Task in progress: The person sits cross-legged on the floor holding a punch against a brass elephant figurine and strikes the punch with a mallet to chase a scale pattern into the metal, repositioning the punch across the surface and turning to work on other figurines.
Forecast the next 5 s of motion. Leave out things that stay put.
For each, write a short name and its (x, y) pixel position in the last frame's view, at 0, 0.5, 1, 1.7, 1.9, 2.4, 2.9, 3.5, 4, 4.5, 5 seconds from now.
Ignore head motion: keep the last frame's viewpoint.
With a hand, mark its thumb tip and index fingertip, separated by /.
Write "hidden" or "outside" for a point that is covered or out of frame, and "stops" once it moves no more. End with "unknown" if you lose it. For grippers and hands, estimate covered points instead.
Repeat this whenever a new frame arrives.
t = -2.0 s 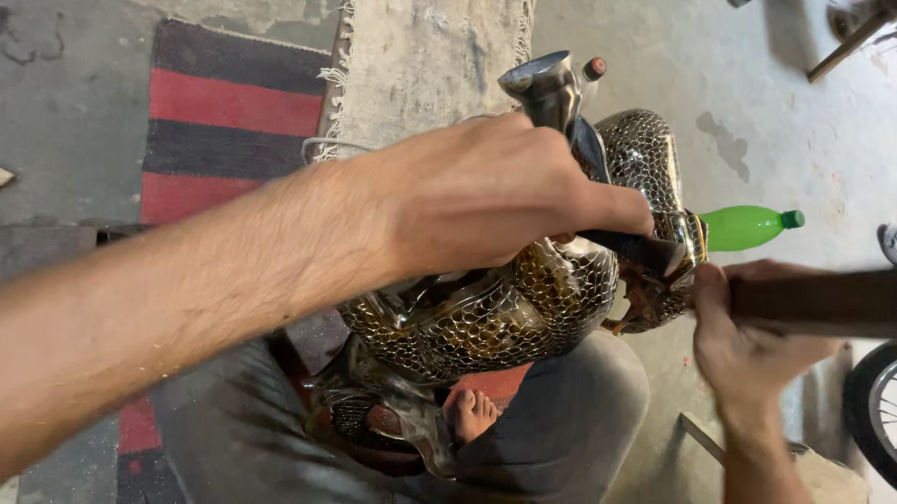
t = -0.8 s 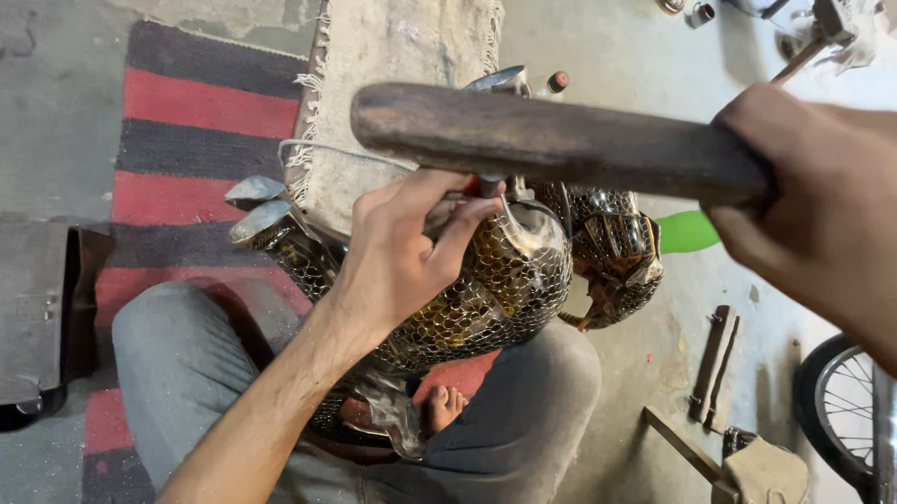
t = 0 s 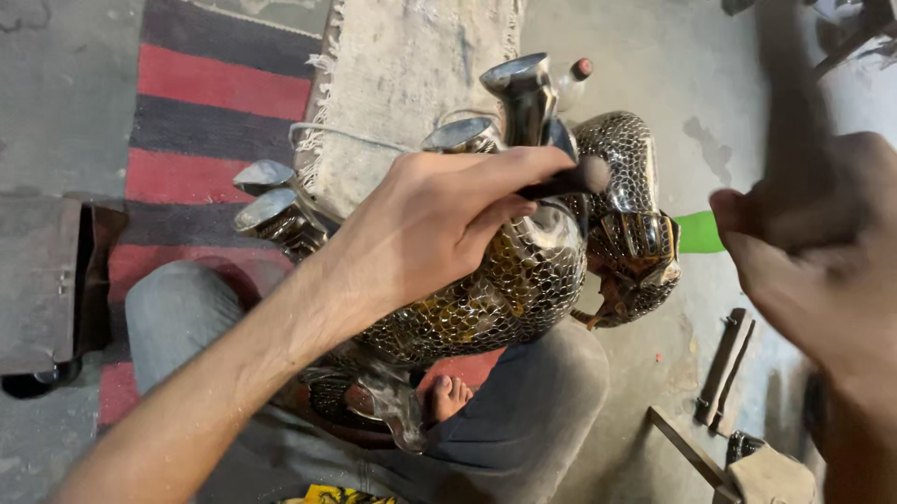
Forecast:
dark wooden mallet stick: (792, 105) (806, 273) (808, 312) outside outside (650, 152) (502, 136) (489, 148) (355, 164) (349, 177) (494, 174)
steel punch with red band: (561, 182) (583, 229) (585, 238) (549, 205) (548, 206) (514, 199) (486, 193) (466, 206) (452, 216) (472, 205) (497, 190)
left hand: (535, 207)/(572, 149) (512, 206)/(608, 207) (507, 204)/(612, 219) (525, 219)/(554, 188) (515, 218)/(559, 183) (512, 217)/(515, 183) (496, 217)/(492, 198) (494, 218)/(472, 211) (488, 217)/(452, 206) (496, 220)/(477, 210) (507, 221)/(516, 197)
right hand: (737, 197)/(789, 178) (689, 261)/(700, 267) (699, 277)/(735, 279) (820, 301)/(841, 276) (831, 261)/(840, 228) (813, 193)/(820, 168) (682, 134)/(679, 117) (664, 120)/(634, 88) (623, 159)/(588, 108) (621, 152)/(602, 101) (675, 166)/(692, 135)

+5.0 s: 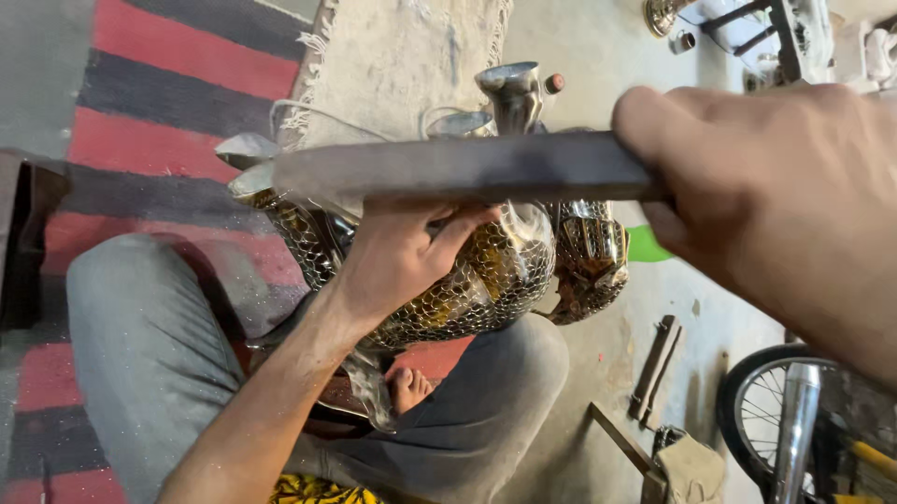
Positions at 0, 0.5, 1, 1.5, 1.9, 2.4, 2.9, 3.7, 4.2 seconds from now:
dark wooden mallet stick: (484, 168) (719, 122) (718, 238) (635, 227) (597, 181) (518, 149) (452, 177) (575, 133) (711, 198)
steel punch with red band: (483, 183) (519, 167) (568, 221) (558, 225) (518, 204) (461, 193) (483, 187) (523, 176) (550, 175)
left hand: (487, 215)/(496, 193) (518, 200)/(543, 136) (502, 193)/(587, 196) (482, 199)/(593, 199) (506, 215)/(530, 183) (474, 205)/(464, 188) (459, 208)/(436, 188) (498, 206)/(535, 151) (525, 202)/(571, 146)
right hand: (642, 174)/(660, 147) (654, 236)/(681, 238) (613, 277)/(633, 282) (643, 276)/(664, 273) (690, 247)/(705, 245) (674, 163)/(683, 154) (659, 150)/(647, 140) (653, 217)/(672, 187) (614, 258)/(633, 254)

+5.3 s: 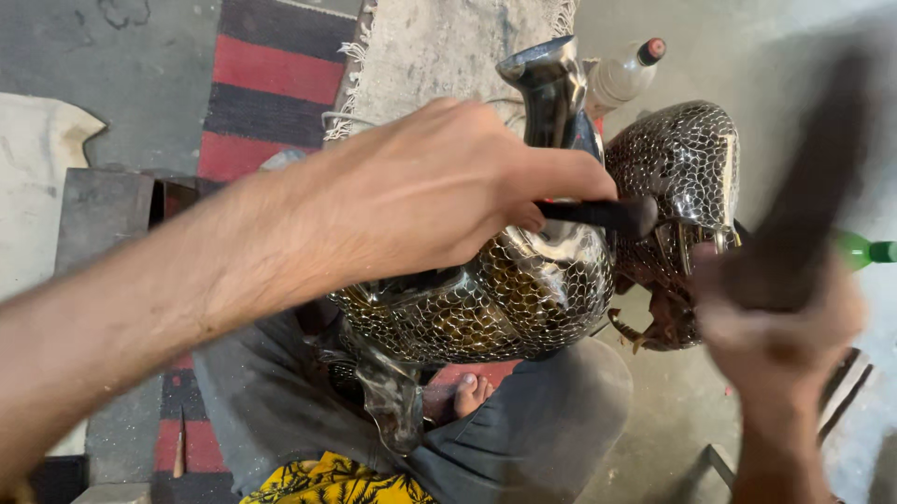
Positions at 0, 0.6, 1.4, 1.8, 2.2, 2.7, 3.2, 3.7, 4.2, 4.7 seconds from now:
dark wooden mallet stick: (806, 175) (568, 111) (485, 188) (469, 65) (750, 56) (811, 227) (829, 273) (866, 199) (765, 18) (556, 103)
steel punch with red band: (589, 214) (496, 179) (490, 171) (487, 167) (529, 147) (588, 147) (605, 199) (597, 175) (522, 150) (479, 165)
left hand: (502, 194)/(613, 190) (492, 205)/(491, 170) (470, 214)/(457, 198) (490, 201)/(471, 159) (516, 188)/(527, 120) (537, 179)/(599, 120) (534, 187)/(636, 180) (530, 171)/(612, 151) (512, 188)/(510, 125) (494, 178)/(489, 149)
right hand: (714, 255)/(737, 264) (776, 179)/(758, 154) (722, 161)/(715, 143) (721, 151)/(727, 128) (710, 161)/(744, 115) (687, 274)/(720, 251) (696, 266)/(716, 278) (733, 212)/(732, 235) (783, 150)/(748, 84) (755, 158)/(800, 116)

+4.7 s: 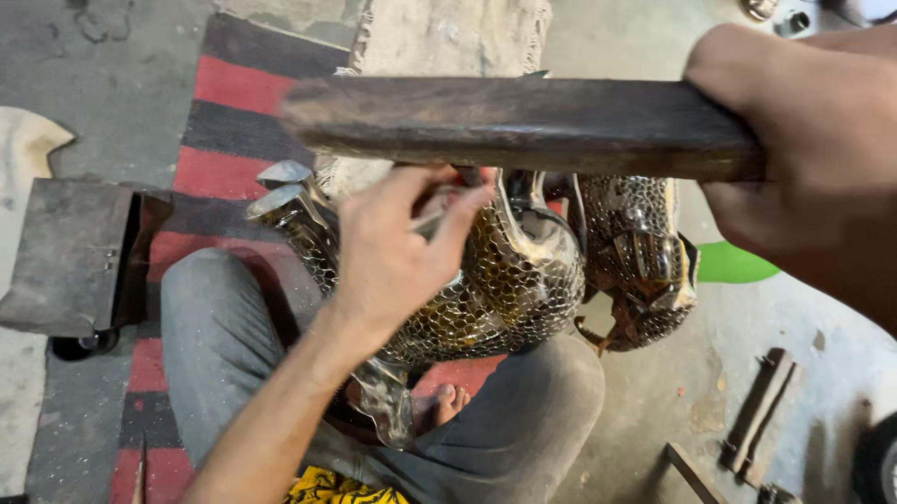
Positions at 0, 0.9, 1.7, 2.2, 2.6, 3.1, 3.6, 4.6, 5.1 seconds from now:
dark wooden mallet stick: (533, 126) (804, 236) (810, 352) (811, 343) (776, 244) outside (636, 160) (896, 115) (887, 246)
steel punch with red band: (469, 176) (571, 196) (603, 220) (617, 238) (618, 241) (572, 200) (524, 193) (563, 188) (579, 222)
left hand: (482, 188)/(478, 163) (525, 210)/(586, 178) (548, 216)/(628, 192) (559, 184)/(636, 196) (559, 186)/(618, 199) (532, 207)/(577, 163) (519, 207)/(538, 179) (537, 196)/(584, 157) (518, 190)/(602, 186)
right hand: (694, 173)/(725, 139) (697, 248)/(724, 248) (674, 306)/(703, 320) (678, 316)/(699, 327) (675, 289)/(713, 280) (843, 262)/(836, 260) (761, 233)/(786, 210) (766, 283)/(796, 279) (728, 270)/(752, 280)

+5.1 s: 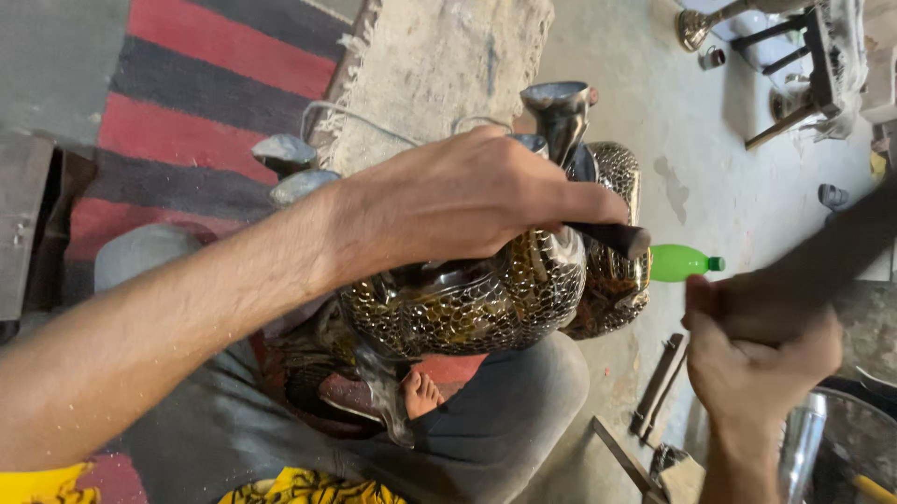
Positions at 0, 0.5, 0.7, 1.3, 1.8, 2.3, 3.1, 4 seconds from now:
dark wooden mallet stick: (820, 269) (811, 333) (812, 367) (801, 314) (801, 337) (828, 368) outside (590, 119)
steel punch with red band: (605, 234) (612, 250) (601, 262) (624, 238) (616, 256) (612, 257) (582, 210) (514, 164)
left hand: (542, 196)/(635, 204) (550, 188)/(633, 216) (547, 211)/(616, 232) (585, 229)/(658, 214) (561, 221)/(637, 240) (561, 192)/(626, 225) (556, 213)/(596, 180) (524, 184)/(530, 155)
right hand: (694, 279)/(712, 288) (701, 287)/(730, 296) (689, 290)/(710, 300) (652, 300)/(662, 308) (684, 304)/(696, 322) (727, 308)/(764, 323) (841, 213)/(843, 232) (769, 151)/(762, 126)

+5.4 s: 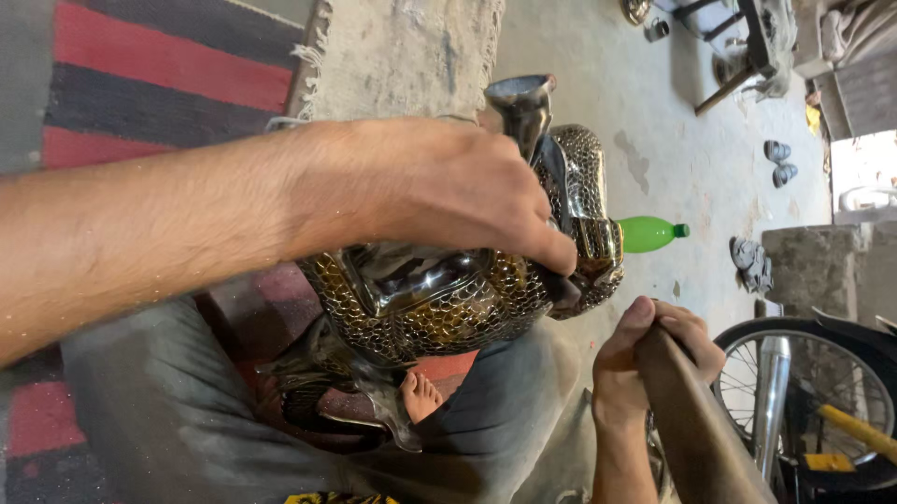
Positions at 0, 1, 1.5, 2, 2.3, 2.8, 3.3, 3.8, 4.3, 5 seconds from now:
dark wooden mallet stick: (694, 420) (458, 322) (444, 296) (464, 326) stops
steel punch with red band: (556, 284) (208, 367) (163, 388) (215, 443) (255, 484) (174, 491) (148, 466) (79, 443) (159, 448) (126, 422)
brass elephant figurine: (428, 301) (328, 285) (279, 314) (395, 302) (340, 290) (263, 288) (229, 315) stops
left hand: (507, 215)/(557, 236) (199, 356)/(195, 352) (140, 389)/(147, 368) (380, 450)/(361, 427) (298, 491)/(275, 453) (233, 441)/(235, 446) (188, 400)/(185, 452) (131, 364)/(120, 434) (218, 386)/(195, 442) (116, 455)/(145, 418)
right hand: (644, 300)/(674, 316) (456, 364)/(467, 348) (409, 326)/(399, 308) (498, 228)/(438, 220) (424, 207)/(379, 199) (350, 202)/(353, 169) (406, 419)/(397, 374) (403, 397)/(421, 362) (416, 375)/(430, 349) (457, 357)/(463, 340)

